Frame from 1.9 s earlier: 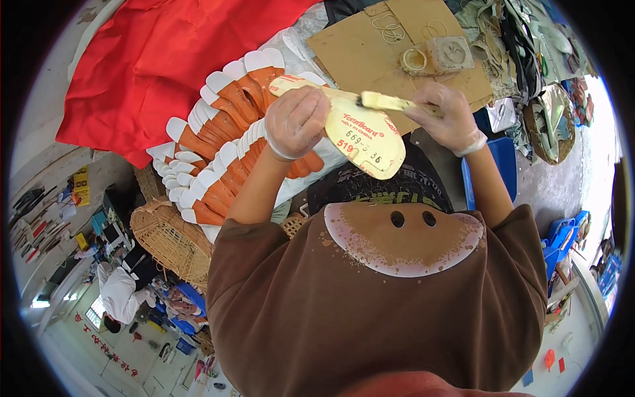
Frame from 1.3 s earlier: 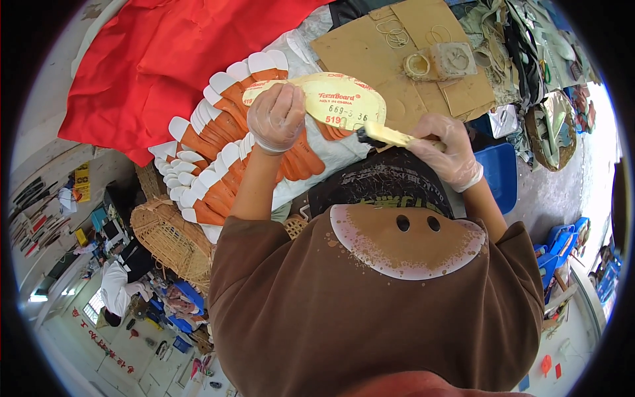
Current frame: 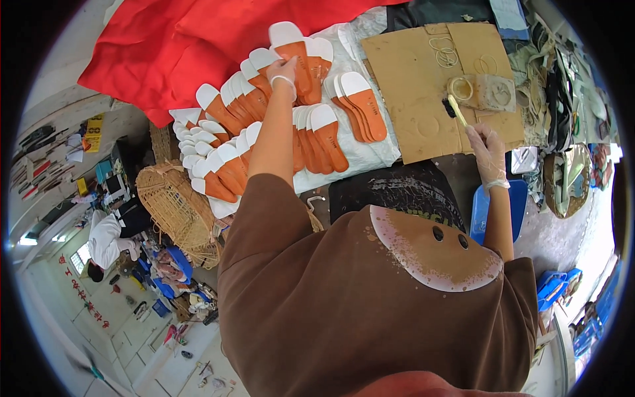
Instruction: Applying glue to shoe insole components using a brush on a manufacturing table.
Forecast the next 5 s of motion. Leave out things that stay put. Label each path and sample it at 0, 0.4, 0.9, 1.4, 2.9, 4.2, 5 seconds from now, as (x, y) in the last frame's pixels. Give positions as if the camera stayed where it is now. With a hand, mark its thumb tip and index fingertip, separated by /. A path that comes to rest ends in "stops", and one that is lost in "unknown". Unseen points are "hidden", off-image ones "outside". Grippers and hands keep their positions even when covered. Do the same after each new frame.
cream-handled glue brush: (460, 115) (462, 122) (468, 106) (466, 102) (458, 113) (459, 105) (459, 148)
orange and white insole with yellow underside: (295, 60) (305, 63) (320, 60) (302, 63) (309, 70) stops
orange and white insole with yellow underside: (363, 104) (363, 104) (363, 104) (363, 104) (363, 104) (392, 109) (397, 100)
left hand: (295, 56)/(293, 61) (307, 69)/(299, 71) (313, 65)/(292, 60) (301, 69)/(289, 62) (355, 86)/(337, 69) (381, 81)/(385, 70) (360, 44)/(372, 31)
right hand: (468, 131)/(472, 137) (470, 135)/(474, 143) (469, 114)/(476, 117) (466, 112)/(472, 113) (464, 117)/(453, 119) (467, 115)/(460, 117) (467, 151)/(471, 146)

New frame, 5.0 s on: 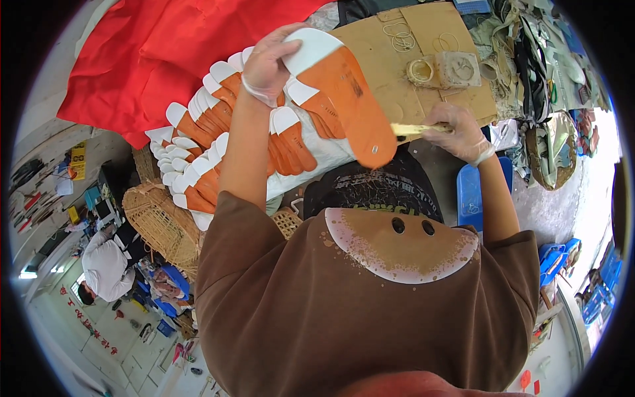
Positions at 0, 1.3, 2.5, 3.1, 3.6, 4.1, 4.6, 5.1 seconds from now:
cream-handled glue brush: (417, 129) (426, 66) (413, 85) (409, 85) (442, 108) (412, 91) (420, 59) (427, 29)
orange and white insole with yellow underside: (342, 91) (377, 69) (365, 100) (362, 116) (353, 76) (383, 69) (365, 63) (384, 86)
left hand: (297, 43)/(310, 28) (360, 106)/(342, 75) (354, 59)/(359, 54) (351, 54)/(367, 54) (302, 44)/(316, 29) (370, 93)/(350, 80) (372, 74)/(368, 60) (376, 97)/(369, 80)
right hand: (426, 131)/(430, 126) (430, 85)/(433, 87) (422, 101)/(419, 108) (419, 96)/(423, 94) (450, 122)/(452, 121) (416, 112)/(418, 115) (402, 91)/(418, 75) (407, 56)/(422, 42)

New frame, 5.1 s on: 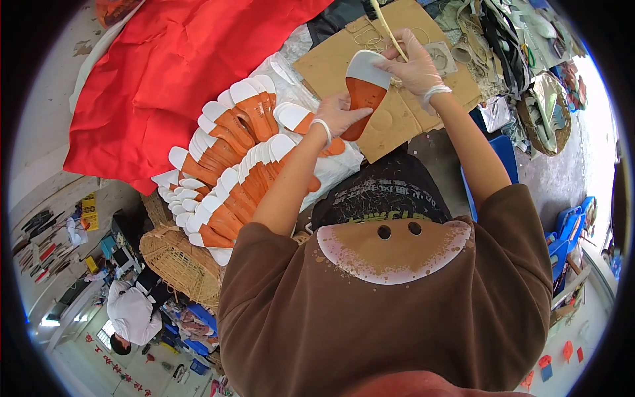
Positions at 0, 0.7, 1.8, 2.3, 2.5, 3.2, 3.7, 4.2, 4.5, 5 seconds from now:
cream-handled glue brush: (387, 30) (377, 86) (400, 61) (355, 105) (368, 109) (362, 103) (420, 73) (411, 90) (411, 90) (421, 94)
orange and white insole with yellow underside: (363, 94) (356, 123) (347, 115) (322, 99) (314, 101) (324, 134) (259, 100) stops
left hand: (359, 107)/(348, 92) (365, 131)/(364, 128) (348, 125)/(344, 124) (310, 109)/(312, 104) (302, 107)/(304, 100) (319, 125)/(317, 110) (263, 110)/(257, 109) (261, 102)/(253, 107) (266, 104)/(252, 111) (285, 104)/(268, 112)
right hand: (375, 61)/(386, 43) (390, 87)/(395, 78) (412, 75)/(417, 72) (366, 114)/(375, 114) (377, 118)/(388, 117) (380, 113)/(387, 108) (429, 91)/(427, 96) (422, 103)/(424, 107) (423, 104)/(425, 108) (427, 104)/(430, 109)

